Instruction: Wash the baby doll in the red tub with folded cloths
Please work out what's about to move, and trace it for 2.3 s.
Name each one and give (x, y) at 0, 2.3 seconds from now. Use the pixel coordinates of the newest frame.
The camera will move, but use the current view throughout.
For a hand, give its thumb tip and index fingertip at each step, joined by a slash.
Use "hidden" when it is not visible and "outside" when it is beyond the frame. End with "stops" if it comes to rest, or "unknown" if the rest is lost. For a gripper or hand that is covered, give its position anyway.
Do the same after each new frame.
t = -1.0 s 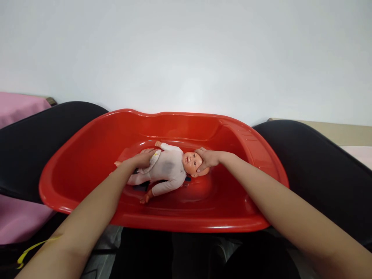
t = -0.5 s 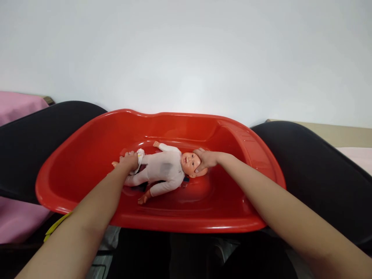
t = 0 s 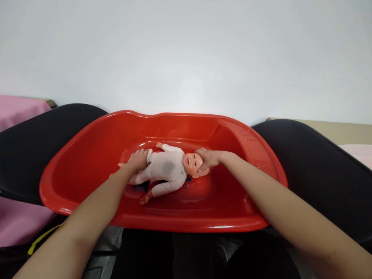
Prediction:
white folded cloth: (149, 156) (171, 155)
left hand: (152, 160)/(151, 152) (178, 163)/(177, 153)

